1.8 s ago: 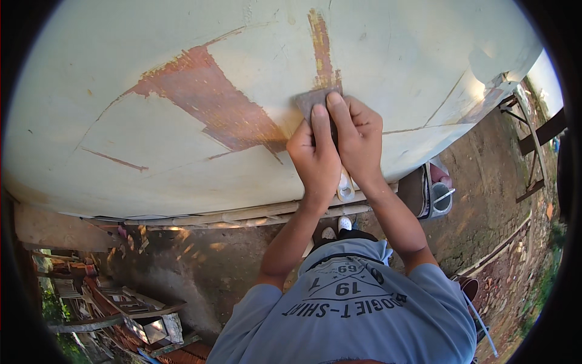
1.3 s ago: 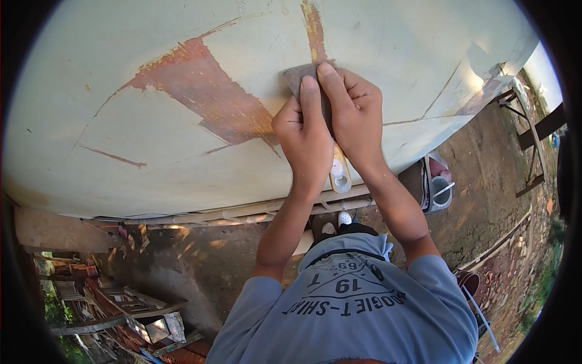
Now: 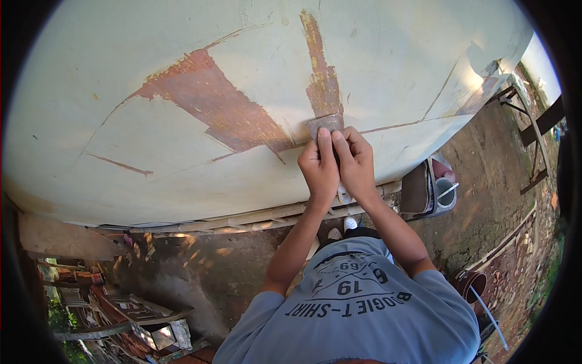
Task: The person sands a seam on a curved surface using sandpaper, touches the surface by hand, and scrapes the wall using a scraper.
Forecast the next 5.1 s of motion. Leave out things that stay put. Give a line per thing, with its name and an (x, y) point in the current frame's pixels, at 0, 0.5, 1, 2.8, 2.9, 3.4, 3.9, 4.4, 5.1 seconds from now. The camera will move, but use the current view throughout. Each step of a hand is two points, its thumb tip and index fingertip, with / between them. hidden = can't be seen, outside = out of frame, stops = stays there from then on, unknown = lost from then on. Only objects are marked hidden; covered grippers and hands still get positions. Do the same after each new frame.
metal scraper with yellow-white handle: (336, 157) (335, 153) (336, 156) (329, 127) (330, 128) (330, 120) (333, 128) (333, 124) (331, 114)
left hand: (322, 132)/(334, 151) (325, 131)/(336, 145) (326, 135)/(335, 149) (312, 98)/(327, 121) (314, 100)/(326, 125) (310, 92)/(326, 115) (316, 99)/(330, 119) (315, 98)/(331, 120) (309, 93)/(326, 112)
right hand: (335, 135)/(335, 150) (337, 130)/(336, 146) (336, 134)/(337, 148) (331, 96)/(333, 118) (331, 99)/(333, 121) (331, 87)/(333, 111) (332, 95)/(336, 119) (331, 91)/(332, 114) (329, 87)/(333, 110)

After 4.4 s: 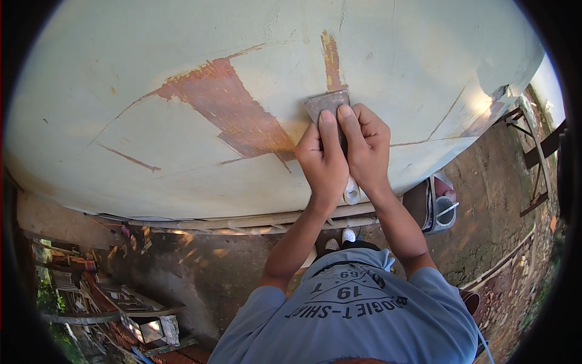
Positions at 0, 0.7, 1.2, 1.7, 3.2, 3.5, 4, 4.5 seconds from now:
metal scraper with yellow-white handle: (342, 142) (341, 132) (343, 143) (335, 122) (340, 138) (340, 135) (344, 130) (352, 142)
left hand: (328, 115)/(341, 137) (322, 111)/(336, 129) (327, 112)/(343, 135) (318, 94)/(334, 116) (324, 113)/(339, 135) (325, 107)/(338, 131) (324, 99)/(341, 121) (340, 114)/(352, 132)
right hand: (344, 110)/(342, 132) (342, 106)/(343, 128) (341, 105)/(344, 130) (336, 87)/(338, 113) (342, 107)/(344, 132) (341, 103)/(344, 126) (346, 93)/(346, 119) (357, 109)/(355, 132)

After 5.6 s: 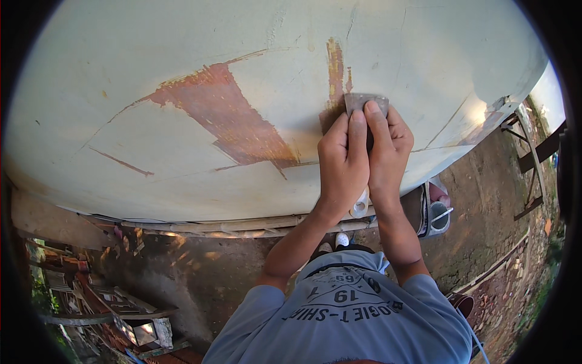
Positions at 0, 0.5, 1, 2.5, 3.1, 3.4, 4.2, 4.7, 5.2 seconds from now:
metal scraper with yellow-white handle: (368, 142) (365, 144) (351, 190) (365, 225) (359, 224) (354, 204) (343, 185) stops
left hand: (361, 113)/(366, 131) (356, 113)/(361, 135) (348, 170)/(353, 180) (353, 188)/(337, 149) (334, 207)/(336, 197) (347, 193)/(351, 185) (347, 170)/(349, 171) stops
right hand: (374, 106)/(361, 116) (370, 105)/(359, 120) (356, 164)/(347, 170) (370, 206)/(365, 213) (361, 219)/(354, 209) (353, 202)/(350, 194) (347, 194)/(344, 182) (343, 197)/(339, 187) (342, 196)/(337, 190)

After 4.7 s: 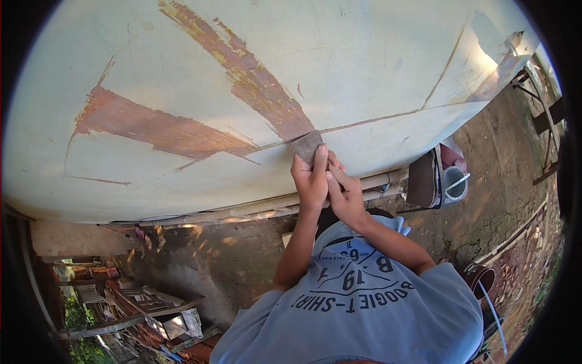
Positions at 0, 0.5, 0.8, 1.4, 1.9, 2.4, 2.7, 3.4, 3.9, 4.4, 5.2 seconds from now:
metal scraper with yellow-white handle: (322, 166) (322, 166) (324, 168) (322, 163) (323, 164) (323, 164) (320, 161) (318, 159) stops
left hand: (321, 145)/(323, 148) (322, 146)/(326, 147) (325, 145)/(327, 149) (324, 144)/(326, 145) (323, 142)/(326, 143) (323, 145)/(326, 145) (320, 141)/(324, 142) (320, 136)/(324, 139) (315, 131)/(320, 136) stops

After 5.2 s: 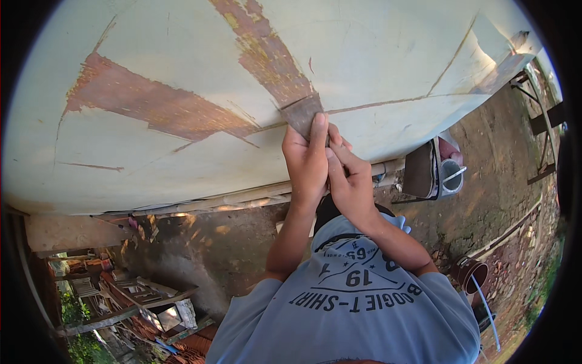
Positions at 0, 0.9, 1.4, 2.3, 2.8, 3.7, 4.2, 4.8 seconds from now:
metal scraper with yellow-white handle: (320, 139) (319, 141) (317, 130) (320, 151) (313, 154) (279, 160) (280, 111) (284, 109)
left hand: (318, 110)/(327, 115) (314, 113)/(320, 116) (317, 110)/(325, 115) (318, 149)/(319, 154) (308, 158)/(307, 158) (261, 168)/(276, 149) (271, 101)/(271, 109) (276, 94)/(281, 118)
right hand: (326, 151)/(320, 137) (321, 152)/(313, 142) (322, 146)/(316, 129) (326, 166)/(324, 148) (312, 170)/(326, 134) (271, 164)/(294, 138) (285, 94)/(285, 111) (288, 86)/(289, 115)

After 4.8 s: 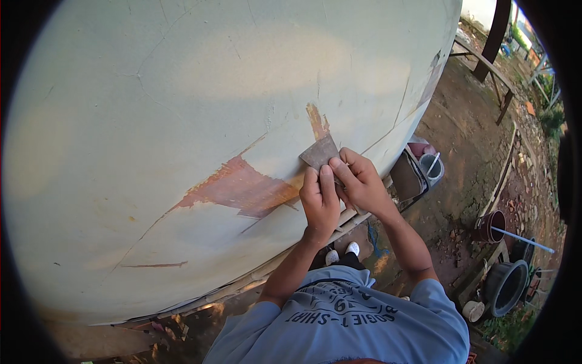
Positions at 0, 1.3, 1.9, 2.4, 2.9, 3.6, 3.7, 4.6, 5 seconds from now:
metal scraper with yellow-white handle: (334, 174) (332, 170) (334, 168) (333, 165) (332, 164) (330, 171) (326, 173) (331, 168) (330, 161)
left hand: (327, 167)/(331, 180) (324, 159)/(329, 173) (326, 157)/(333, 166) (324, 151)/(330, 167) (319, 147)/(323, 167) (309, 149)/(321, 163) (305, 152)/(316, 168) (310, 150)/(324, 162) (307, 142)/(322, 161)
right hand: (335, 160)/(338, 176) (330, 148)/(329, 169) (333, 144)/(333, 166) (330, 143)/(333, 167) (327, 137)/(330, 158) (319, 140)/(320, 161) (315, 141)/(317, 162) (318, 137)/(318, 156) (316, 128)/(314, 151)

